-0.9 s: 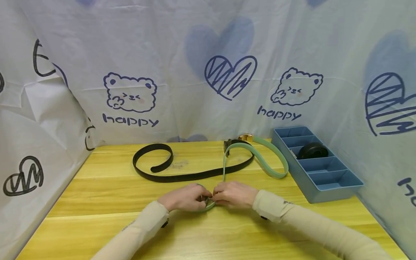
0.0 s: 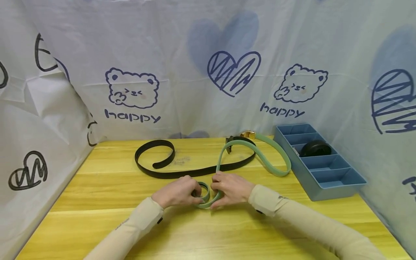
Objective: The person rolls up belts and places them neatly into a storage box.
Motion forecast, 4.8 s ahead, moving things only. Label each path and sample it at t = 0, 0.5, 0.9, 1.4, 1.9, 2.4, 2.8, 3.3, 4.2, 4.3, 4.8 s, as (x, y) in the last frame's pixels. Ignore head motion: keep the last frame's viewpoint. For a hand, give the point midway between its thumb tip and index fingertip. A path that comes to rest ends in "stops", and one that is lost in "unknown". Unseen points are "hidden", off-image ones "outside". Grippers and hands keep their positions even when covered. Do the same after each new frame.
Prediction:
left hand: (200, 198) (201, 197) (204, 192) (203, 191) (200, 188) (199, 188) (201, 189) (204, 191) (210, 193) stops
right hand: (214, 198) (211, 201) (210, 200) (209, 201) (209, 195) (212, 198) (208, 195) (212, 198) (210, 194) (210, 194) (207, 194)

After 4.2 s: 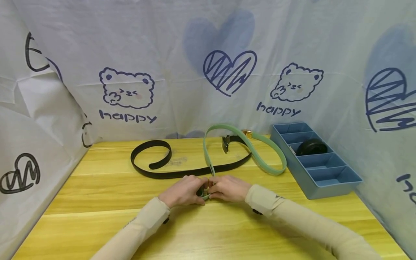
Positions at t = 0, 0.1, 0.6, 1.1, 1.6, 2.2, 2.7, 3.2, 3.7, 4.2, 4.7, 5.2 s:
light green belt with gold buckle: (240, 134) (241, 134) (242, 135) (243, 135) (242, 136) (243, 137) (242, 137) (248, 137) (250, 140) stops
right hand: (207, 195) (207, 194) (204, 194) (204, 193) (205, 193) (206, 192) (212, 183) (218, 180) (216, 189) (208, 194) stops

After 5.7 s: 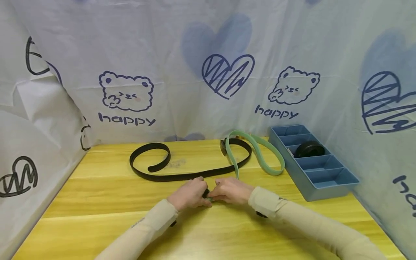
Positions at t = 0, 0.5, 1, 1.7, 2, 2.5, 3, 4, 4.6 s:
light green belt with gold buckle: (252, 141) (253, 141) (252, 142) (251, 142) (250, 143) (251, 143) (248, 144) (246, 147) (247, 149)

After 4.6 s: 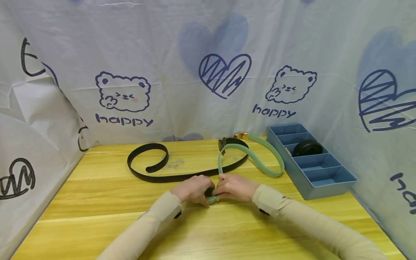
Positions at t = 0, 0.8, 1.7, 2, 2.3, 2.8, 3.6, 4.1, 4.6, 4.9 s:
light green belt with gold buckle: (244, 149) (245, 152) (246, 156) (247, 158) (247, 158) (250, 162) (253, 175) (256, 180) stops

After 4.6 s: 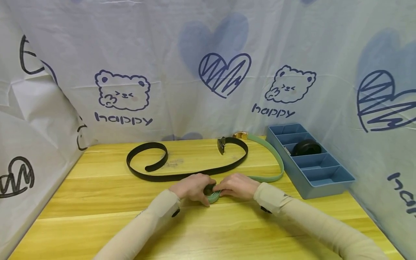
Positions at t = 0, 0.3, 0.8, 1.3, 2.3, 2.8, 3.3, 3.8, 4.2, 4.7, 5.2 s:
light green belt with gold buckle: (256, 178) (256, 179) (255, 179) (255, 179) (255, 178) (256, 178) (258, 180) (224, 194) (229, 189) (228, 187) (228, 190)
right hand: (214, 190) (213, 191) (213, 192) (212, 192) (216, 193) (216, 193) (215, 195) (224, 187) (245, 178) (244, 181) (236, 185)

